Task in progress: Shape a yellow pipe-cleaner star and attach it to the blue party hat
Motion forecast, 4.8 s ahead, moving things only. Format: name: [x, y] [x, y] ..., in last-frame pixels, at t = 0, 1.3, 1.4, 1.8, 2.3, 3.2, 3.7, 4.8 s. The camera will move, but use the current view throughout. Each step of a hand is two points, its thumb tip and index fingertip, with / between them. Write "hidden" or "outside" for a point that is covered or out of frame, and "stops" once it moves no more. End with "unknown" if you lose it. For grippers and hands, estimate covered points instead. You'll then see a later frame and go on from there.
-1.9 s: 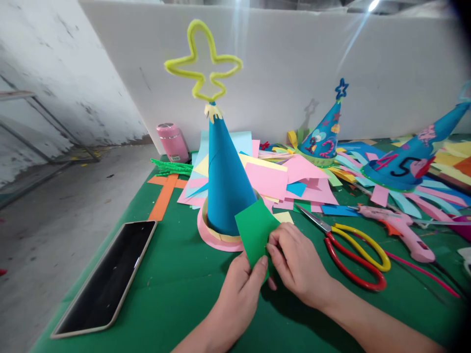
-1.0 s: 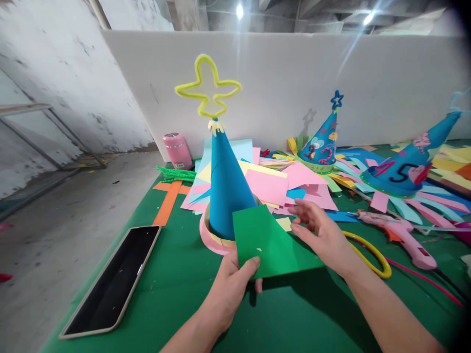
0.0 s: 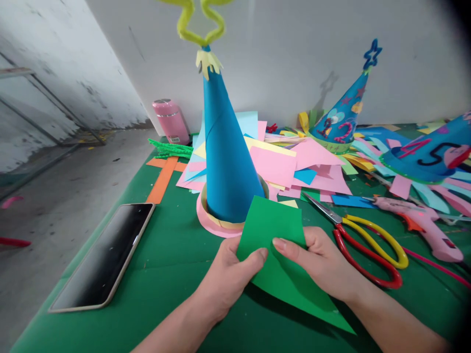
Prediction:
large green paper sheet: [283, 257] [284, 261] [283, 261] [283, 259] [287, 234] [293, 233] [297, 230] [275, 245]
left hand: [269, 250]/[276, 244] [269, 254]/[277, 243] [267, 254]/[277, 248] [270, 253]/[279, 244] [274, 248]/[275, 240] [250, 245]/[255, 250] [278, 252]/[272, 270] [269, 242]/[274, 232]
right hand: [278, 242]/[277, 262] [277, 244]/[287, 264] [278, 243]/[285, 263] [279, 244]/[283, 262] [286, 230]/[285, 249] [295, 222]/[307, 244] [300, 215]/[299, 231] [300, 211]/[288, 223]

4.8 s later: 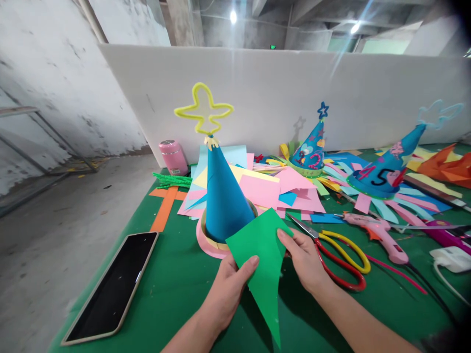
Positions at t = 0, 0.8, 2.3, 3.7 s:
large green paper sheet: [263, 260] [268, 273] [261, 250] [266, 234]
red and yellow scissors: [331, 250] [331, 250] [345, 276] [307, 293]
left hand: [258, 257]/[262, 249] [262, 266]/[267, 255] [254, 243]/[257, 234] [262, 228]/[262, 227]
right hand: [280, 231]/[273, 241] [302, 253]/[297, 257] [350, 291]/[336, 270] [302, 289]/[290, 298]

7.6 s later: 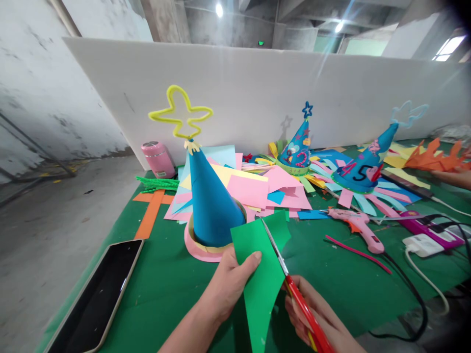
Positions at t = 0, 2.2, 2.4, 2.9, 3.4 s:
large green paper sheet: [261, 267] hidden [270, 269] stops
small green paper piece: hidden [268, 172] [280, 188] [256, 230] [257, 239]

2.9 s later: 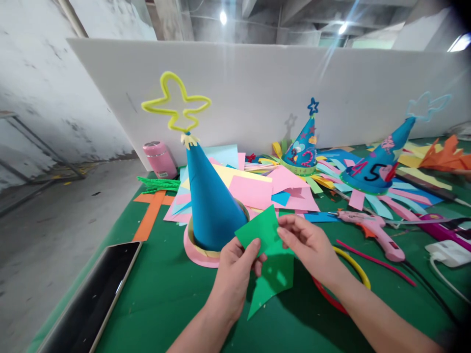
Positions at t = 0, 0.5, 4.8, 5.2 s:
small green paper piece: [261, 232] [261, 242] [272, 225] [272, 225]
red and yellow scissors: [342, 273] [323, 266] [308, 274] [309, 274]
left hand: [262, 238]/[262, 246] [256, 242]/[257, 256] [271, 223]/[264, 237] [275, 226]/[267, 241]
right hand: [284, 228]/[281, 227] [336, 268]/[332, 259] [306, 282]/[292, 291] [308, 285]/[292, 288]

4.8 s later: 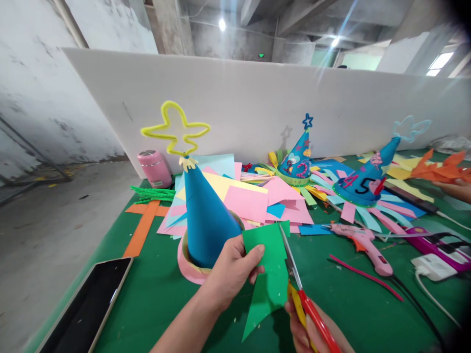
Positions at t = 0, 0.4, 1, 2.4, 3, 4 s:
red and yellow scissors: [303, 297] [304, 297] [327, 267] [329, 245] [315, 248] [314, 246]
left hand: [267, 244]/[260, 258] [271, 248]/[263, 263] [276, 252]/[273, 266] [259, 242]/[253, 253] [249, 232]/[257, 246] [251, 234]/[256, 247]
right hand: [301, 306]/[287, 312] [302, 309]/[287, 309] [309, 267]/[308, 257] [305, 241]/[309, 235] [293, 244]/[297, 236] [290, 240]/[295, 235]

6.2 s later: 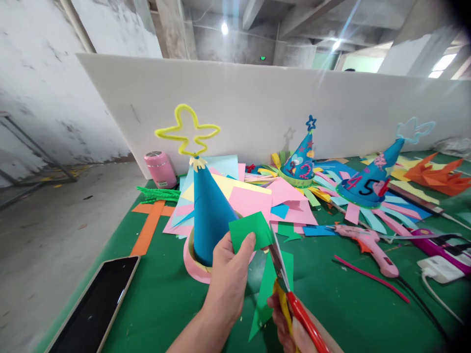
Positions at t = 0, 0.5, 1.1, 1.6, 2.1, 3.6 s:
small green paper piece: [250, 231] [250, 231] [249, 231] [250, 232] [250, 231] [279, 244]
red and yellow scissors: hidden [288, 295] [286, 297] [287, 295] [291, 294] [311, 259]
left hand: [254, 231]/[256, 232] [255, 232]/[255, 233] [255, 232]/[256, 232] [256, 233]/[256, 235] [255, 232]/[255, 236] [272, 246]/[266, 259]

